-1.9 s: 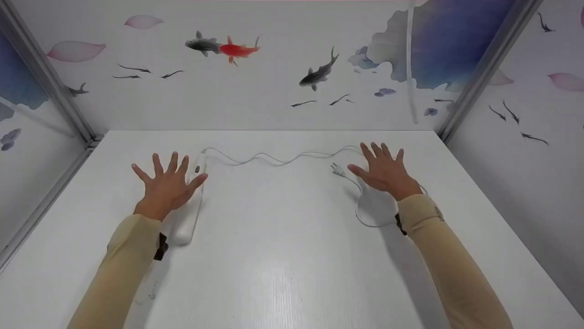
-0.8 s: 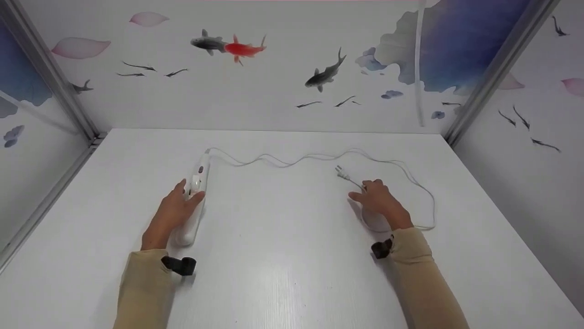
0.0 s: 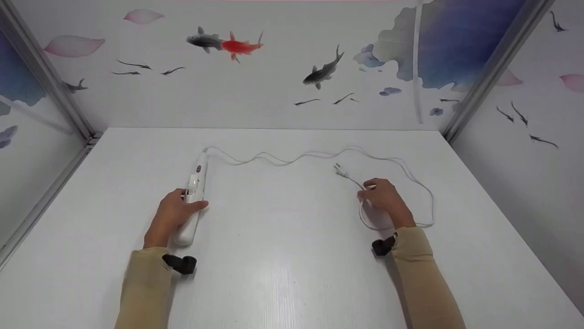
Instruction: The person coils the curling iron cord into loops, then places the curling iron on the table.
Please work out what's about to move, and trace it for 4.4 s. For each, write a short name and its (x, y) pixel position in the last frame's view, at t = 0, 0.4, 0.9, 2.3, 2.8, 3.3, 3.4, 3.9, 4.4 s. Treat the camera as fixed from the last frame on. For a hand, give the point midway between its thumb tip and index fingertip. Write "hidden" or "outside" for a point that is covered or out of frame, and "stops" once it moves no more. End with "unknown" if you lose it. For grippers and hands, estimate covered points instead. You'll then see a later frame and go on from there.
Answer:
white curling iron with cord: (193, 196) (193, 197) (192, 197) (208, 168) (212, 173) (235, 170) (232, 169) (235, 164) (243, 165)
left hand: (203, 199) (202, 198) (201, 199) (212, 175) (217, 181) (238, 176) (237, 174) (237, 169) (245, 172)
right hand: (364, 189) (366, 193) (367, 194) (420, 183) (418, 182) (373, 174) (364, 174) (328, 168) (308, 168)

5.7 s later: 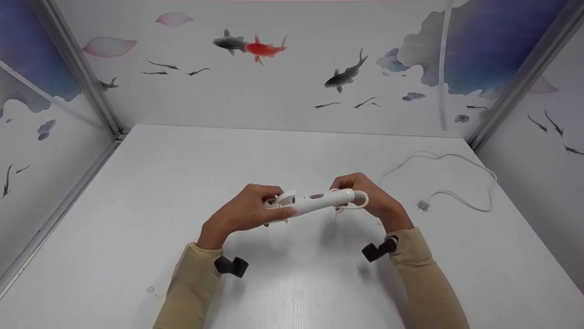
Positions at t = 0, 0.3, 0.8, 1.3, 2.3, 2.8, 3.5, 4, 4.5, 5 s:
white curling iron with cord: (298, 206) (295, 212) (295, 209) (279, 186) (289, 201) (292, 209) (278, 184) (279, 186) (290, 197) (293, 202)
left hand: (294, 212) (289, 219) (289, 215) (276, 194) (278, 209) (285, 214) (275, 192) (275, 194) (284, 203) (287, 208)
right hand: (334, 200) (329, 202) (329, 196) (320, 191) (331, 196) (327, 194) (318, 198) (329, 205) (337, 185) (332, 179)

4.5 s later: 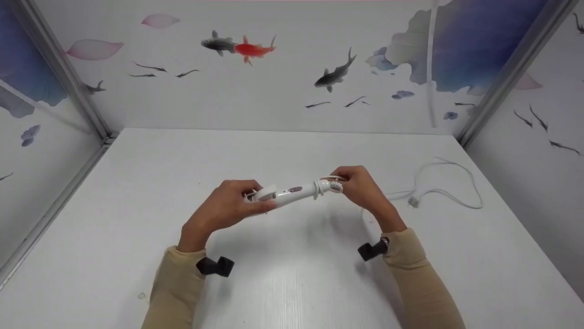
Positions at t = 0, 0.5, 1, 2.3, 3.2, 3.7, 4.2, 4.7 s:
white curling iron with cord: (282, 197) (285, 203) (278, 189) (282, 192) (296, 210) (289, 189) (283, 181) (287, 186)
left hand: (275, 204) (279, 209) (271, 196) (276, 200) (291, 216) (286, 197) (280, 188) (284, 194)
right hand: (329, 185) (323, 179) (309, 193) (329, 189) (329, 186) (324, 183) (324, 192) (330, 193)

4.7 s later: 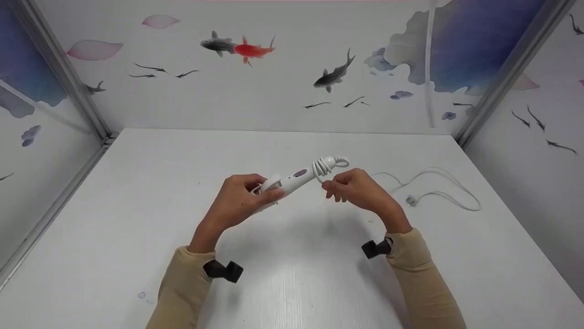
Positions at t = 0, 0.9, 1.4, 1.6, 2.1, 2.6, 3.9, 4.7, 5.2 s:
white curling iron with cord: (287, 186) (300, 204) (300, 208) (298, 205) (287, 189) (286, 185) (298, 198) (305, 213) (292, 193)
left hand: (283, 194) (295, 212) (295, 216) (294, 213) (281, 194) (279, 189) (294, 203) (300, 216) (289, 201)
right hand: (329, 192) (335, 185) (332, 182) (326, 187) (322, 190) (318, 198) (332, 176) (325, 178) (319, 180)

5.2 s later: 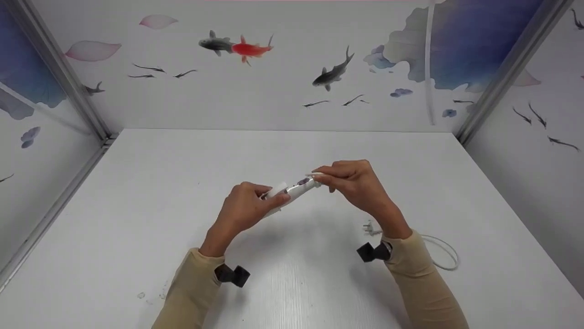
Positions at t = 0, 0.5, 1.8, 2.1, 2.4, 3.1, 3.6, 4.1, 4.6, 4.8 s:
white curling iron with cord: (291, 193) (278, 179) (292, 193) (299, 203) (304, 212) (293, 194) (285, 179) (284, 177) (287, 180) (289, 183)
left hand: (288, 201) (274, 185) (288, 197) (294, 205) (298, 217) (289, 200) (281, 184) (281, 184) (285, 186) (285, 187)
right hand: (318, 179) (319, 185) (327, 186) (329, 186) (327, 183) (318, 178) (319, 176) (313, 190) (317, 194) (322, 198)

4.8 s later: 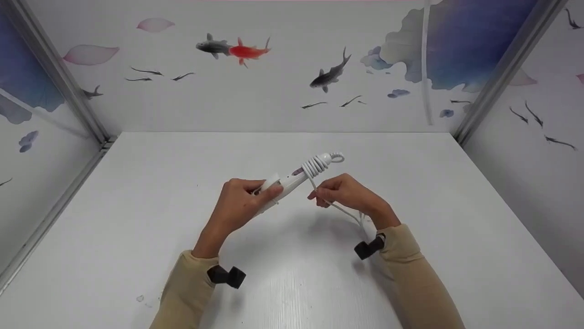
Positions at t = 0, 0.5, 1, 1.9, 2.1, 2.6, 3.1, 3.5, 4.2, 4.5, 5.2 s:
white curling iron with cord: (287, 185) (293, 195) (300, 211) (298, 209) (292, 199) (285, 183) (281, 178) (280, 176) (284, 180) (288, 186) (299, 218)
left hand: (283, 189) (289, 200) (294, 213) (291, 212) (286, 205) (282, 189) (277, 184) (276, 182) (277, 184) (282, 190) (294, 217)
right hand: (320, 199) (323, 189) (322, 194) (315, 195) (313, 188) (309, 174) (310, 179) (309, 189) (314, 190) (317, 188) (322, 197)

